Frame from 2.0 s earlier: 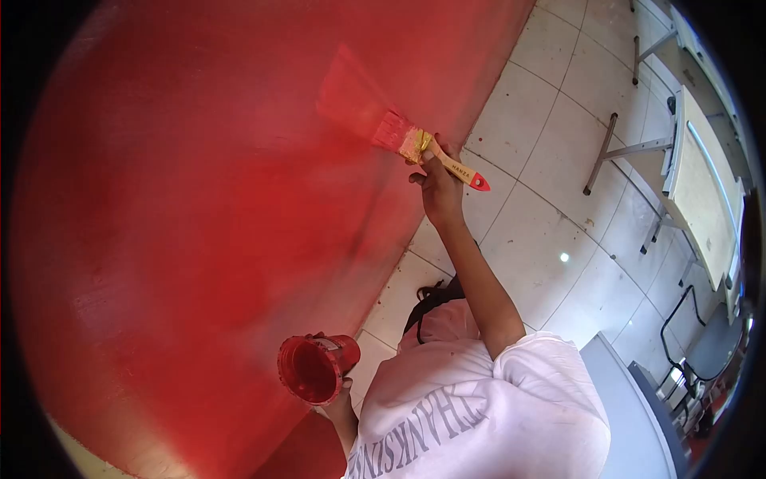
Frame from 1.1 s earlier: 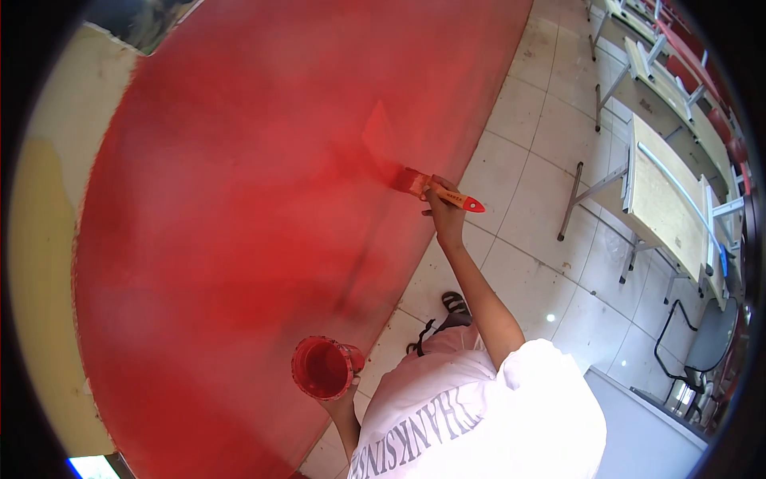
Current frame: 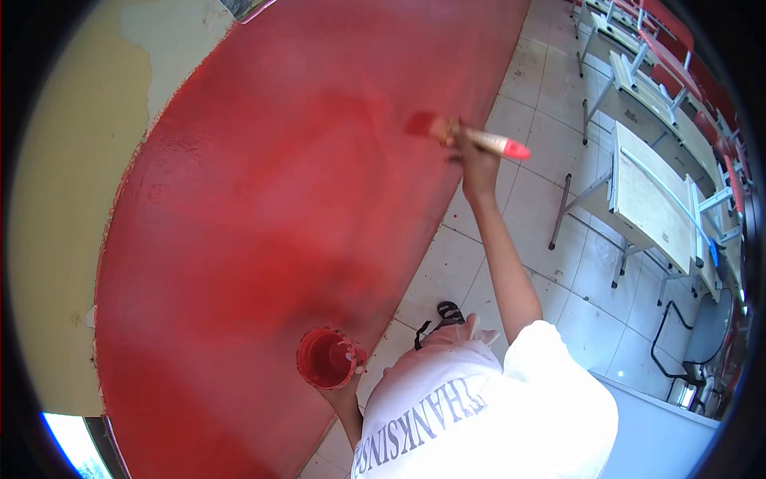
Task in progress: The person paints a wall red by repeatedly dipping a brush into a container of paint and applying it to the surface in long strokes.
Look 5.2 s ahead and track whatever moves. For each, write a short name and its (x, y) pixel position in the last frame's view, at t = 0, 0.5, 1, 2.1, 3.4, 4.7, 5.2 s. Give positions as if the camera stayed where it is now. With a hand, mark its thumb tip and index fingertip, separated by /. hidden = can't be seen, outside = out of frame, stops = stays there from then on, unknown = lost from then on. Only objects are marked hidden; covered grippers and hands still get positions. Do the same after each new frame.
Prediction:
wooden paintbrush with red tip: (460, 135) (431, 174) (444, 36) (401, 97) (430, 50) (392, 102) (359, 346)
small red paint container: (329, 358) (331, 352) (332, 351) (328, 357) (332, 353) (318, 374) (315, 404)
left hand: (367, 365)/(314, 342) (369, 359)/(315, 336) (370, 357)/(322, 332) (365, 366)/(311, 340) (371, 360)/(317, 334) (357, 383)/(309, 355) (344, 411)/(305, 391)
right hand: (456, 129)/(457, 123) (426, 170)/(426, 164) (440, 25)/(436, 16) (374, 92)/(378, 78) (414, 40)/(410, 39) (366, 93)/(373, 79) (355, 349)/(357, 314)

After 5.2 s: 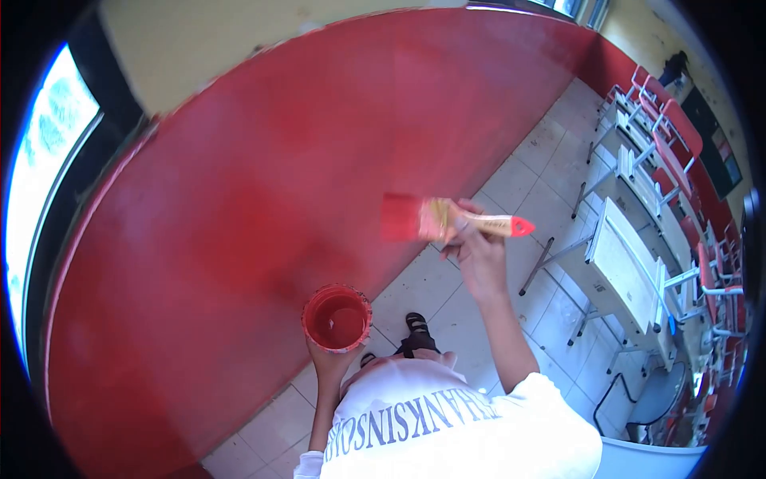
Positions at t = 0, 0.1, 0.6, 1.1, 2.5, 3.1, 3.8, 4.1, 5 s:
wooden paintbrush with red tip: (455, 222) (426, 265) (416, 334) (366, 404) (329, 361) (390, 290) (348, 309) (353, 309) (418, 223)
small red paint container: (336, 319) (333, 334) (352, 372) (350, 382) (332, 364) (338, 321) (348, 320) (351, 320) (344, 278)
left hand: (366, 332)/(330, 302) (361, 351)/(322, 319) (380, 393)/(330, 349) (381, 402)/(325, 361) (358, 383)/(316, 339) (371, 341)/(326, 297) (374, 337)/(342, 293) (376, 338)/(346, 293) (374, 302)/(336, 262)
right hand: (461, 215)/(459, 199) (432, 263)/(429, 246) (421, 338)/(422, 306) (359, 410)/(355, 399) (318, 372)/(315, 361) (397, 284)/(398, 269) (337, 323)/(335, 309) (341, 322)/(339, 309) (436, 221)/(423, 203)

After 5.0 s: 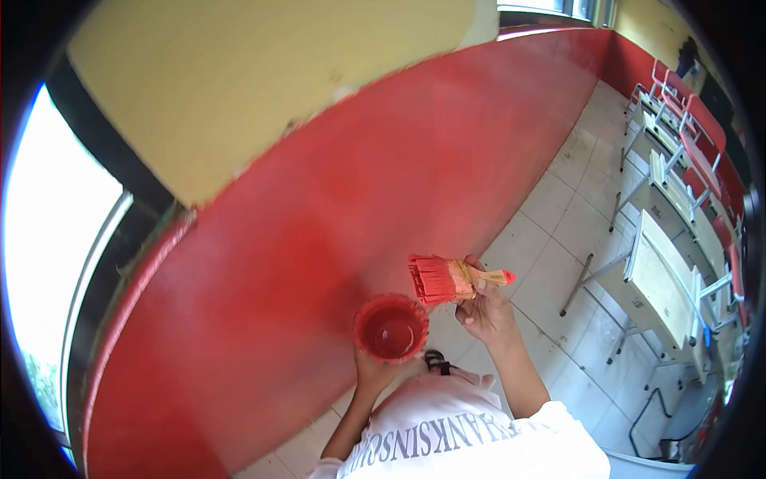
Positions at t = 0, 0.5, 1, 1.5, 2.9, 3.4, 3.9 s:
wooden paintbrush with red tip: (462, 278) (489, 165) (465, 141) (451, 138) (445, 235) (442, 268) (456, 273)
small red paint container: (391, 328) (353, 337) (341, 349) (340, 347) (357, 352) (369, 349) (365, 358)
left hand: (420, 349)/(384, 313) (401, 354)/(348, 318) (384, 361)/(332, 330) (382, 362)/(332, 328) (394, 378)/(355, 334) (406, 374)/(376, 328) (403, 387)/(369, 334)
right hand: (479, 275)/(467, 257) (498, 178)/(502, 150) (472, 156)/(487, 131) (458, 146)/(469, 127) (442, 239)/(451, 225) (437, 270)/(445, 259) (451, 273)/(459, 260)

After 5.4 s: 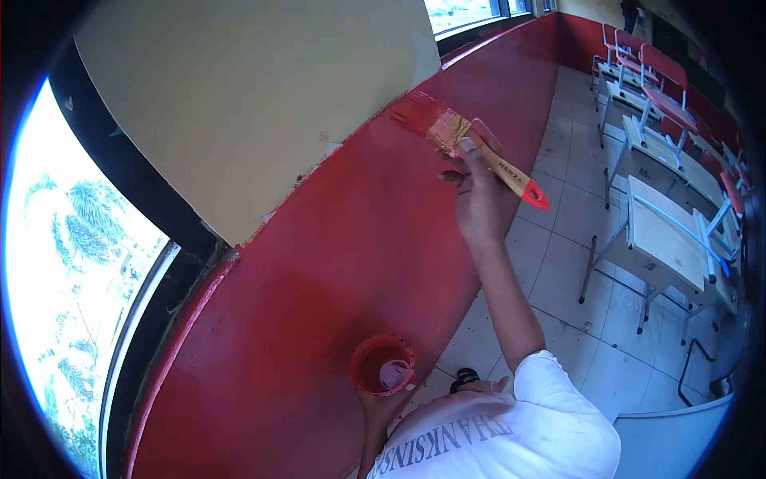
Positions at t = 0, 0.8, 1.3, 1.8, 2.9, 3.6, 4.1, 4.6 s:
wooden paintbrush with red tip: (467, 144) (440, 214) (453, 271) (464, 169) (448, 185) (457, 277) (464, 173) (430, 157)
right hand: (468, 142)/(474, 123) (438, 214)/(444, 200) (447, 271)/(452, 259) (466, 173)/(472, 156) (446, 184)/(450, 170) (455, 279)/(458, 271) (466, 173)/(469, 155) (430, 160)/(436, 142)

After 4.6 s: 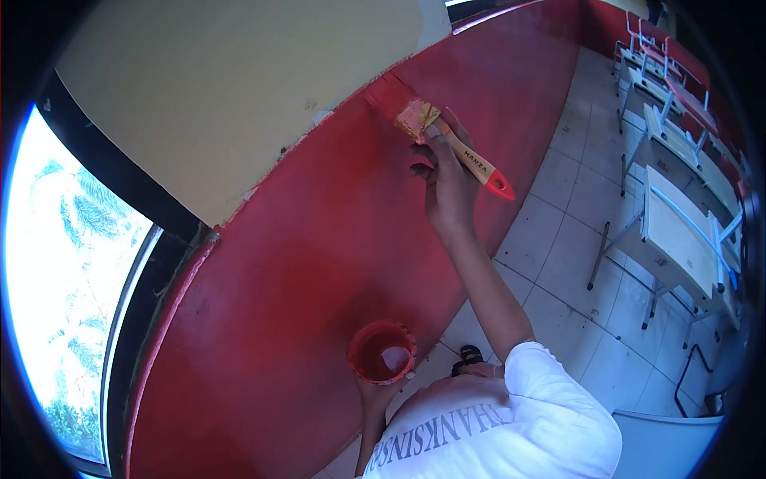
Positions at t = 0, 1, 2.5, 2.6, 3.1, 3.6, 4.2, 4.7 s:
wooden paintbrush with red tip: (433, 128) (457, 259) (462, 241) (465, 254) (526, 248) (426, 362) (386, 417) (377, 414)
small red paint container: (382, 352) (403, 346) (403, 344) (405, 341) (426, 325) (423, 368) (397, 413) (383, 420)
left hand: (412, 371)/(378, 336) (430, 368)/(401, 330) (433, 364)/(400, 328) (434, 361)/(403, 326) (459, 345)/(416, 309) (448, 384)/(405, 349) (423, 428)/(379, 395) (411, 433)/(370, 401)
right hand: (433, 131)/(441, 112) (452, 259)/(457, 248) (458, 239)/(460, 229) (461, 252)/(464, 242) (526, 254)/(528, 237) (423, 373)/(406, 362) (384, 427)/(372, 418) (378, 424)/(366, 413)

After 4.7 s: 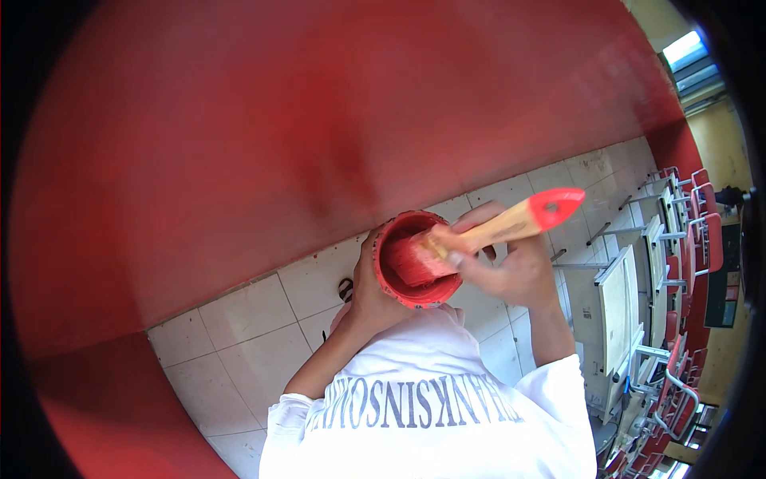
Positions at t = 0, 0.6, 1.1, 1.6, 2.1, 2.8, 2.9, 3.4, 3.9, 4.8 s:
wooden paintbrush with red tip: (472, 238) (509, 183) (613, 112) (612, 70) (607, 66) (589, 85) (579, 95) (526, 141) (529, 168) (642, 92)
small red paint container: (418, 260) (424, 188) (422, 158) (422, 154) (433, 143) (414, 156) (409, 160) (445, 157) (443, 155) (432, 165)
left hand: (448, 295)/(413, 226) (452, 230)/(413, 162) (446, 189)/(435, 151) (406, 152)/(422, 140) (431, 135)/(443, 137) (436, 189)/(424, 147) (435, 204)/(423, 147) (466, 209)/(455, 140) (468, 211)/(449, 138) (452, 221)/(438, 144)
right hand: (457, 255)/(453, 231) (531, 185)/(516, 163) (622, 125)/(619, 113) (615, 81)/(617, 78) (611, 75)/(612, 72) (593, 91)/(595, 87) (581, 99)/(584, 96) (528, 140)/(529, 136) (527, 168)/(531, 163) (640, 74)/(639, 70)

